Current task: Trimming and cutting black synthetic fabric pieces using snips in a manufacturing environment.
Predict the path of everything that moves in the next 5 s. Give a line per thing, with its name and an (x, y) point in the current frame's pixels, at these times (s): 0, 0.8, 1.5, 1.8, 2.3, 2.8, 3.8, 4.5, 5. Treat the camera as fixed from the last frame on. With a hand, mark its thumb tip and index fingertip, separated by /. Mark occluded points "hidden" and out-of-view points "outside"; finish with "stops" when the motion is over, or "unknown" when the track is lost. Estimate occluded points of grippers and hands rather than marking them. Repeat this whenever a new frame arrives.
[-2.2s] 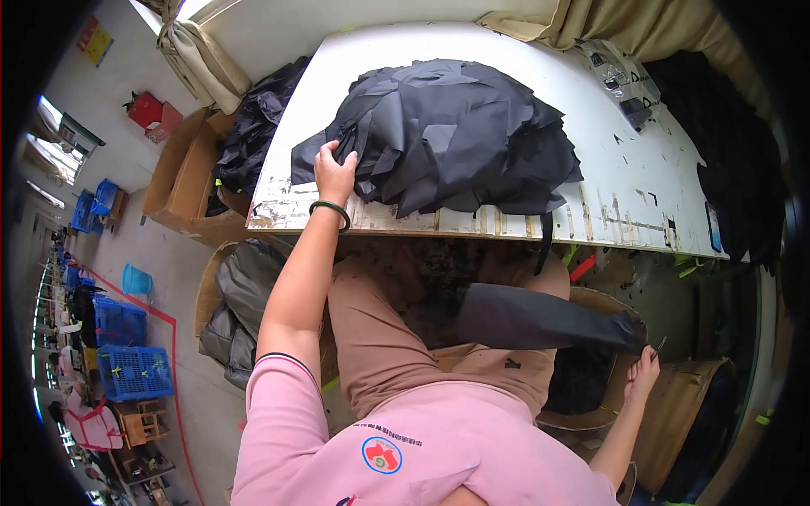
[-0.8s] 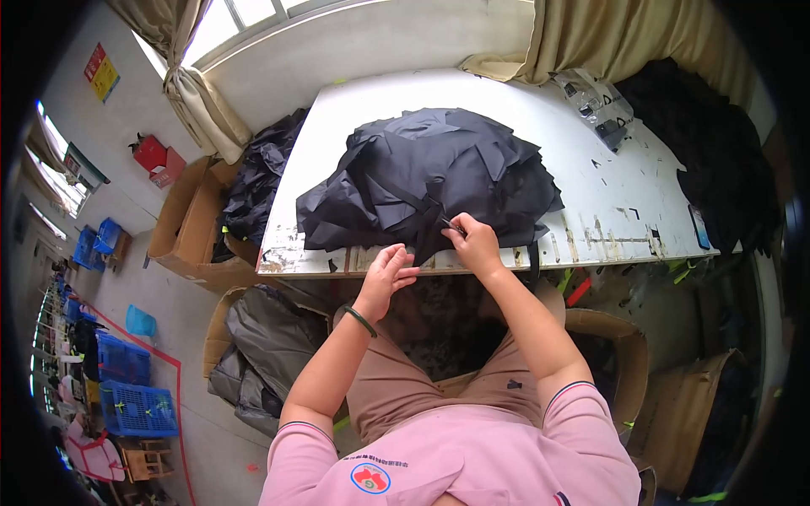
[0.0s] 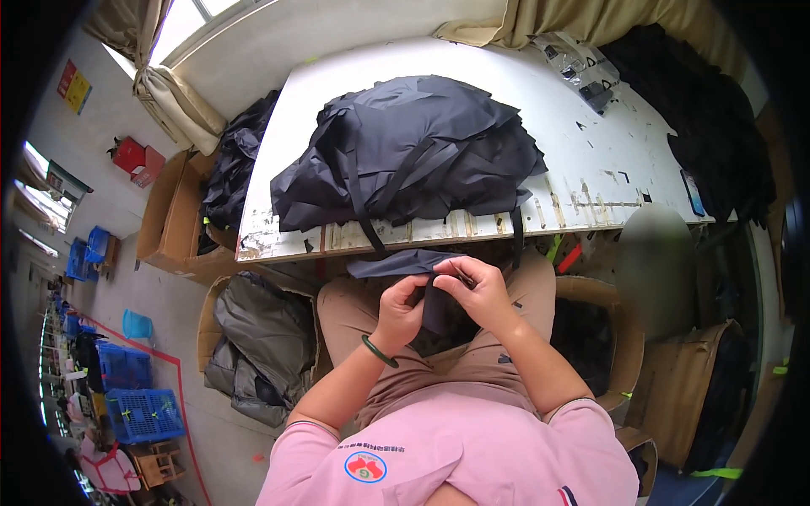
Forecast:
metal thread snips: (463, 277) (513, 263) (524, 241) (519, 243) (531, 232) (518, 252) (469, 292) (473, 276) (444, 305)
black fabric piece: (415, 269) (450, 309) (439, 245) (444, 249) (448, 256) (443, 288) (439, 318) (447, 326) (419, 290)
left hand: (431, 297)/(433, 285) (425, 279)/(429, 265) (401, 247)/(394, 252) (414, 265)/(406, 255) (408, 284)/(412, 271) (422, 299)/(401, 250) (426, 301)/(430, 290) (434, 316)/(437, 309) (415, 299)/(412, 296)
right hand: (442, 279)/(446, 264) (476, 270)/(472, 263) (511, 241)/(505, 243) (497, 242)/(517, 250) (496, 239)/(505, 233) (493, 250)/(502, 229) (446, 301)/(458, 297) (442, 298)/(445, 279) (438, 320)/(446, 326)

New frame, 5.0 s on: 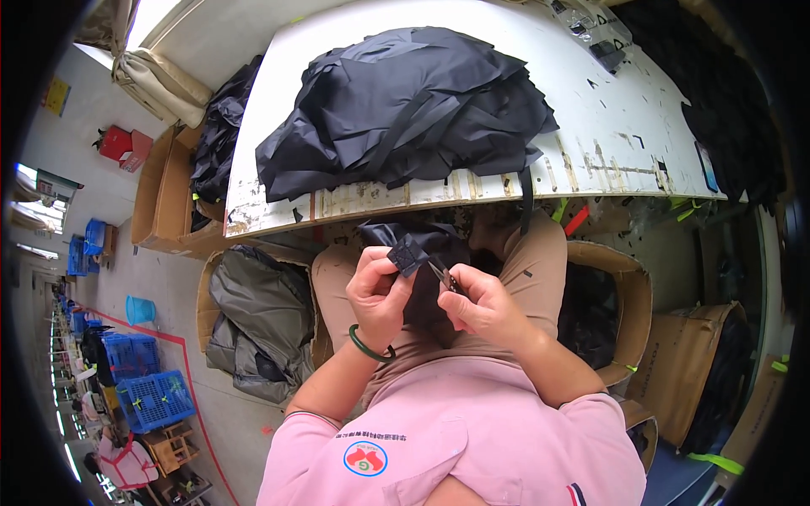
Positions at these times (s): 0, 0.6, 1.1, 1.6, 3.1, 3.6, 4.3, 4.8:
metal thread snips: (447, 280) (442, 280) (451, 278) (465, 288) (467, 324) (465, 323) (467, 317) (459, 286)
black fabric piece: (418, 263) (422, 257) (425, 259) (437, 306) (437, 344) (438, 345) (438, 347) (437, 298)
left hand: (414, 272)/(410, 269) (419, 281)/(417, 277) (420, 289)/(422, 280) (428, 301)/(434, 292) (420, 336)/(426, 336) (423, 338)/(428, 338) (430, 339)/(434, 338) (437, 289)/(441, 283)
right hand: (440, 297)/(449, 302) (428, 299)/(448, 289) (437, 296)/(452, 292) (457, 309)/(480, 295) (467, 347)/(481, 322) (465, 345)/(479, 322) (470, 342)/(485, 319) (455, 313)/(476, 291)

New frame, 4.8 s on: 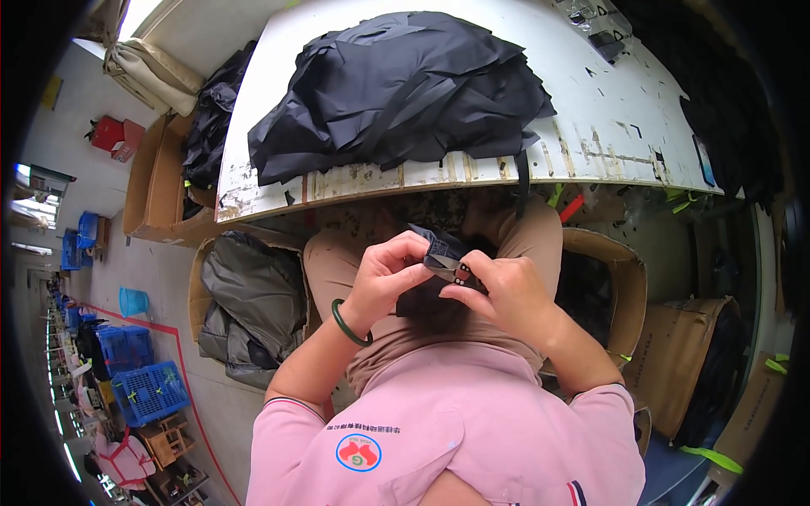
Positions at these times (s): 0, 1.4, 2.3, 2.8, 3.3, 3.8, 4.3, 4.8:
metal thread snips: (454, 268) (453, 319) (464, 297) (634, 320) (629, 287) (613, 219) (462, 222) (500, 229)
black fabric piece: (432, 281) (430, 342) (441, 324) (576, 229) hidden hidden hidden hidden
black fabric piece: hidden hidden hidden (397, 97) (430, 84) (354, 57) (413, 228) (380, 249)
left hand: (431, 271)/(436, 266) (418, 335)/(420, 334) (439, 321)/(453, 313) (396, 103)/(391, 91) (412, 88)/(405, 85) (332, 107)/(340, 72) (397, 224)/(413, 224) (305, 208)/(329, 193)
right hand: (450, 296)/(471, 274) (462, 344)/(474, 317) (454, 320)/(461, 302) (637, 310)/(641, 319) (597, 338)/(601, 342) (590, 202)/(587, 189) (441, 228)/(443, 219) (478, 240)/(477, 217)

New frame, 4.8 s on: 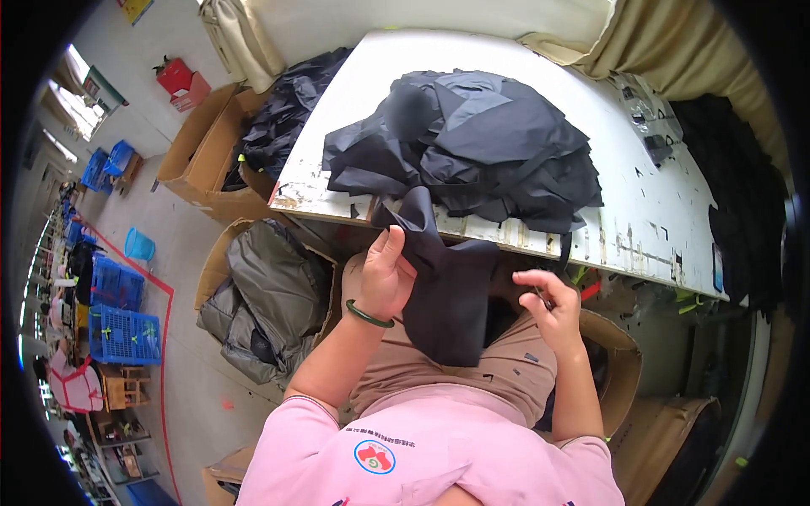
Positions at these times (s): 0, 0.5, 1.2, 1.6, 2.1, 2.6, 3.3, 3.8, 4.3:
metal thread snips: (543, 295) (557, 260) (563, 268) (586, 267) (518, 287) (531, 296) (530, 284) (529, 279) (483, 305)
black fabric piece: (443, 285) (491, 263) (508, 257) (498, 273) (511, 280) (495, 301) (495, 327) (481, 310) (472, 291)
left hand: (387, 228)/(412, 222) (453, 248)/(467, 229) (473, 264)/(469, 233) (465, 261)/(448, 201) (483, 285)/(490, 265) (480, 283)/(488, 280) (481, 319)/(487, 308) (470, 298)/(470, 289) (467, 298)/(465, 289)
right hand: (522, 300)/(526, 280) (521, 260)/(538, 220) (536, 260)/(566, 228) (565, 262)/(589, 236) (500, 287)/(517, 265) (503, 300)/(514, 292) (502, 302)/(507, 294) (517, 289)/(517, 284) (475, 318)/(479, 329)

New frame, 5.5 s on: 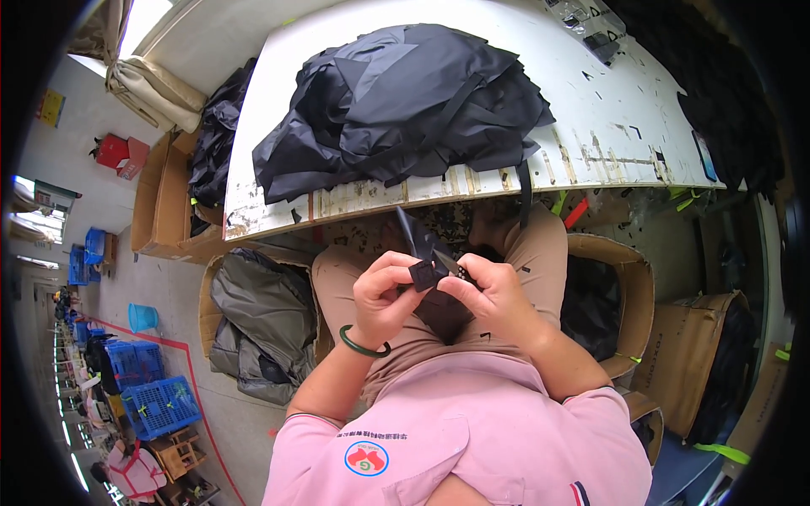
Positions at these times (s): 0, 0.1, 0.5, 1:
metal thread snips: (454, 268) (461, 272) (458, 284) (467, 291)
black fabric piece: (435, 282) (438, 292) (442, 308) (439, 315)
left hand: (424, 284)/(424, 277) (423, 287)/(423, 278) (429, 303)/(431, 296) (426, 317)/(432, 308)
right hand: (440, 290)/(465, 286) (451, 285)/(472, 286) (451, 307)/(477, 290) (465, 310)/(489, 300)

